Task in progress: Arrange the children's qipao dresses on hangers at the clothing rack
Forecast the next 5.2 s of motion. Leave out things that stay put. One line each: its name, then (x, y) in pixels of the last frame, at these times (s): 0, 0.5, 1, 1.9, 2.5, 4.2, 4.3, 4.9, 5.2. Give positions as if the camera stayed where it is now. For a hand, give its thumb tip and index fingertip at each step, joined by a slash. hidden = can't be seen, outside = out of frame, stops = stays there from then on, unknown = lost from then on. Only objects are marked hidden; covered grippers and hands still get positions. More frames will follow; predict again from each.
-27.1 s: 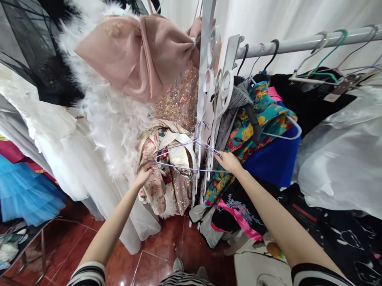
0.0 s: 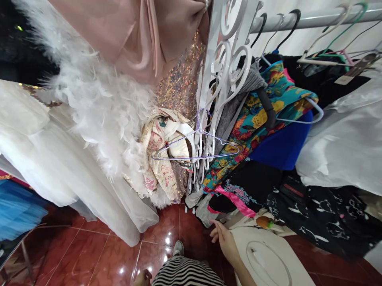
cream floral qipao dress: (162, 159) (162, 159) (162, 159) (162, 159) (159, 158) (174, 182) (172, 187) (179, 204) (183, 214)
right hand: (213, 224)/(205, 224) (196, 230)/(190, 220) (208, 232)/(202, 228) (241, 262)/(231, 255) (239, 258)/(230, 253) unknown

